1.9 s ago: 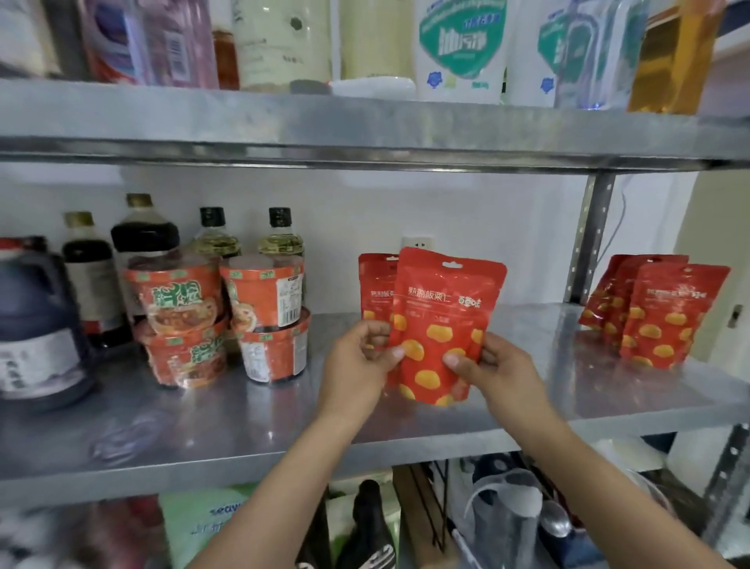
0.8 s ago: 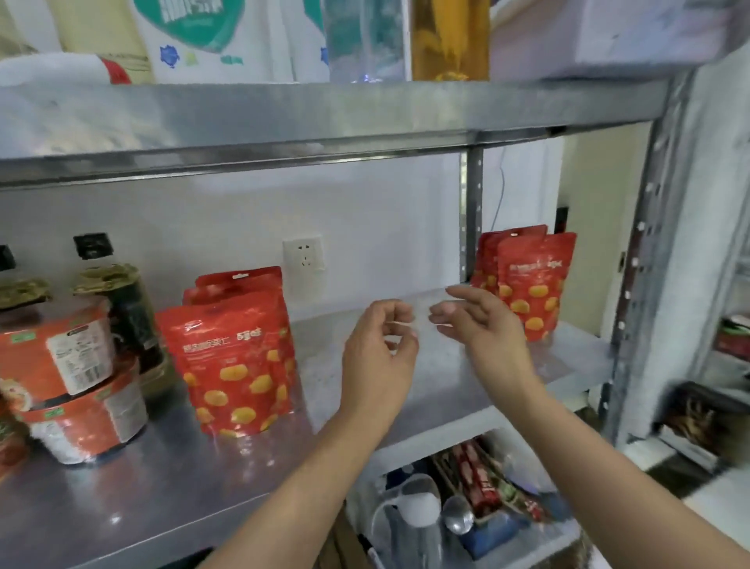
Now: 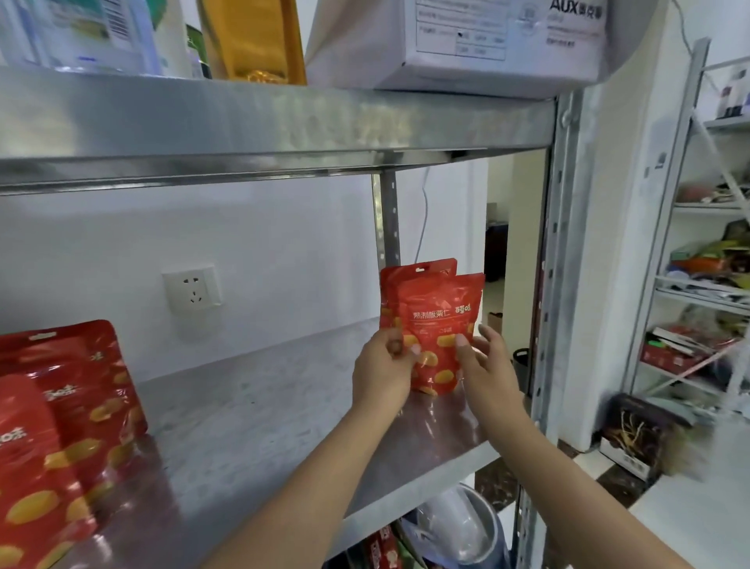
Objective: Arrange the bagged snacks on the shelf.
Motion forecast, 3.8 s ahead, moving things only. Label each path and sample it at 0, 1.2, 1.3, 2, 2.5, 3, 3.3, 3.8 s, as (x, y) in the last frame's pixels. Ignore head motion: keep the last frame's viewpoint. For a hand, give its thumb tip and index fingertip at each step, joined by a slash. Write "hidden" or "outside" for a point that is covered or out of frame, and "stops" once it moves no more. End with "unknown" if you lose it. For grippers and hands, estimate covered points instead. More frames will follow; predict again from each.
red chestnut snack pouch: (438, 334) (248, 339) (247, 341) (239, 363) (297, 352) (293, 338) (313, 332) (302, 361)
left hand: (419, 337)/(412, 331) (263, 363)/(258, 353) (256, 353)/(249, 343) (253, 354)/(245, 345) (304, 408)/(298, 378) unknown
right hand: (459, 332)/(474, 318) (261, 366)/(264, 352) (259, 369)/(261, 353) (264, 366)/(260, 369) (310, 322)/(306, 326) (320, 308)/(278, 316) (329, 309)/(318, 303) (314, 330)/(310, 328)

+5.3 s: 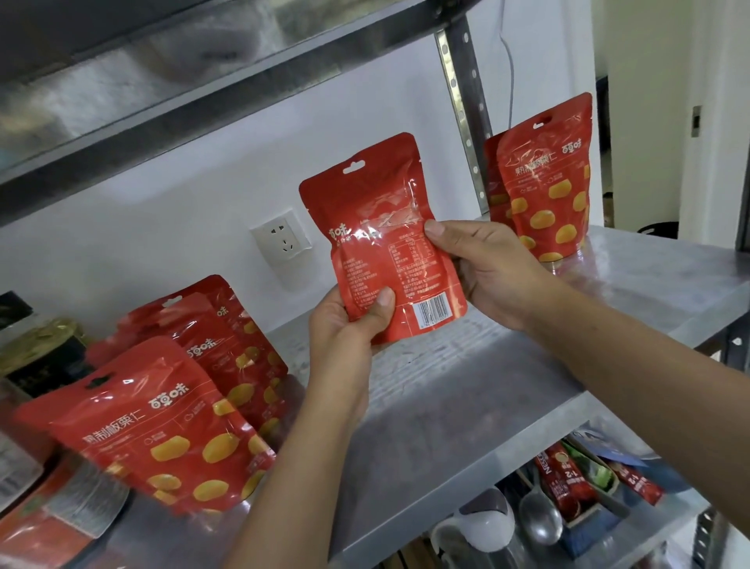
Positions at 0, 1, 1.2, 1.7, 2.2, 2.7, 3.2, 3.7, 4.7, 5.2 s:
red chestnut snack pouch: (384, 241) (381, 276) (366, 285) (267, 273) (258, 309) stops
red chestnut snack pouch: (548, 182) (548, 182) (548, 182) (548, 182) (548, 182) (548, 182) (544, 197) (355, 354) (416, 391) (463, 422)
left hand: (395, 288)/(385, 271) (392, 282)/(375, 270) (363, 292)/(361, 280) (317, 318)/(305, 295) (332, 316)/(334, 301) (404, 323)/(425, 301) (412, 325)/(430, 298) (353, 420)/(358, 361) (398, 331)/(391, 315) (432, 352)/(415, 336)
right hand: (432, 228)/(407, 238) (413, 245)/(411, 222) (391, 287)/(400, 265) (316, 288)/(328, 288) (385, 252)/(387, 245) (565, 160)/(614, 145) (540, 191)/(566, 184) (376, 334)/(395, 326) (459, 435)/(432, 396) (494, 435)/(469, 405)

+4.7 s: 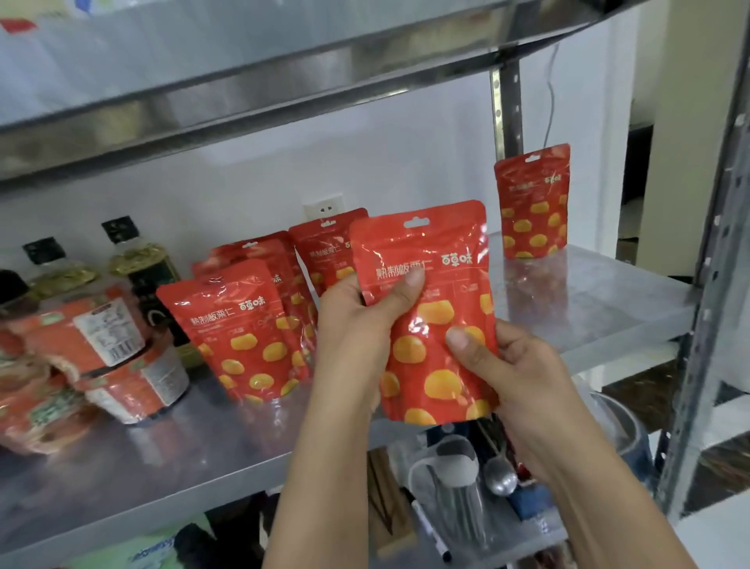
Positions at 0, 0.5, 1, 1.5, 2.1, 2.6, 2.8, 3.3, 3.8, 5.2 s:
red chestnut snack pouch: (429, 314) (455, 336) (424, 317) (443, 296) (407, 301) (421, 301) (420, 306) (418, 304) (384, 279) (347, 281)
left hand: (425, 274)/(421, 268) (443, 292)/(434, 281) (407, 277)/(399, 277) (436, 294)/(377, 263) (412, 278)/(405, 265) (426, 275)/(419, 263) (412, 271)/(409, 268) (412, 302)/(409, 286) (403, 298)/(394, 280) (367, 310)/(344, 289)
right hand: (451, 337)/(437, 325) (472, 340)/(461, 327) (429, 384)/(423, 371) (455, 354)/(447, 361) (442, 360)/(437, 320) (453, 369)/(440, 349) (445, 363)/(443, 348) (446, 362)/(441, 345) (425, 380)/(421, 324) (365, 311)/(375, 285)

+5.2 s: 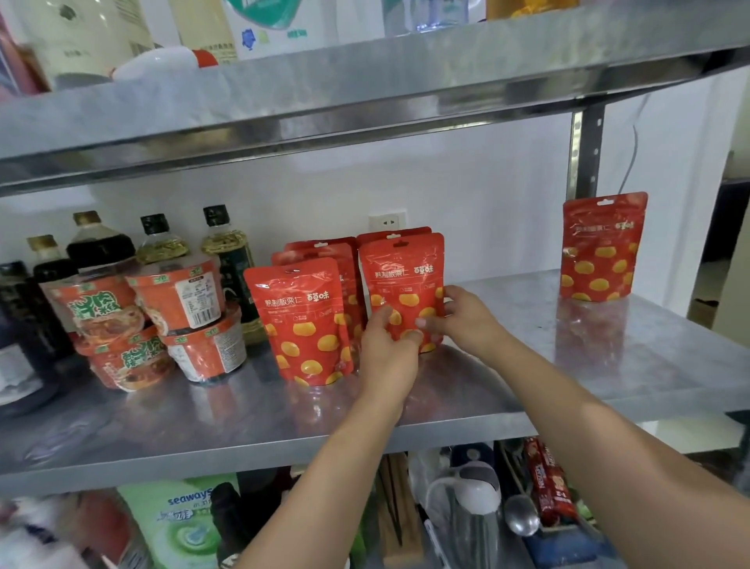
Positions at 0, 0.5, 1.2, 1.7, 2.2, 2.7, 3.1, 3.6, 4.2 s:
red chestnut snack pouch: (404, 291) (388, 276) stops
red chestnut snack pouch: (601, 249) (601, 249) (601, 249) (599, 244) (537, 261) (327, 412) (220, 433) (105, 494) (137, 454)
left hand: (417, 321)/(398, 298) (496, 303)/(486, 276) (522, 279)/(537, 262) (516, 281)/(531, 264) (538, 307)/(530, 289) (345, 468)/(352, 440) (249, 496)/(274, 440) (180, 443)/(215, 415) (202, 483)/(240, 404)
right hand: (413, 322)/(426, 300) (520, 271)/(530, 260) (613, 234)/(666, 224) (607, 234)/(618, 234) (563, 230)/(567, 236) (354, 476)/(361, 452) (262, 500)/(283, 469) (164, 542)/(188, 505) (219, 485)/(243, 443)

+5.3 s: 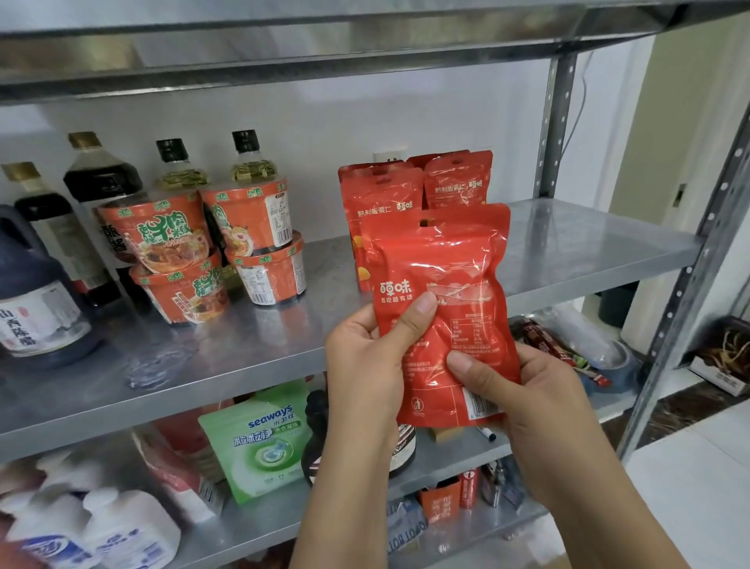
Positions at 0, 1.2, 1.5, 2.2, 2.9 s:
red chestnut snack pouch: (445, 317) (510, 204) (515, 190) (523, 168) (517, 197)
left hand: (438, 303)/(431, 297) (505, 277)/(490, 257) (453, 269)/(538, 306) (522, 211)/(464, 197) (512, 234)/(491, 214)
right hand: (455, 365)/(449, 348) (524, 152)/(515, 168) (536, 144)/(523, 156) (606, 107)/(541, 144) (524, 229)/(526, 205)

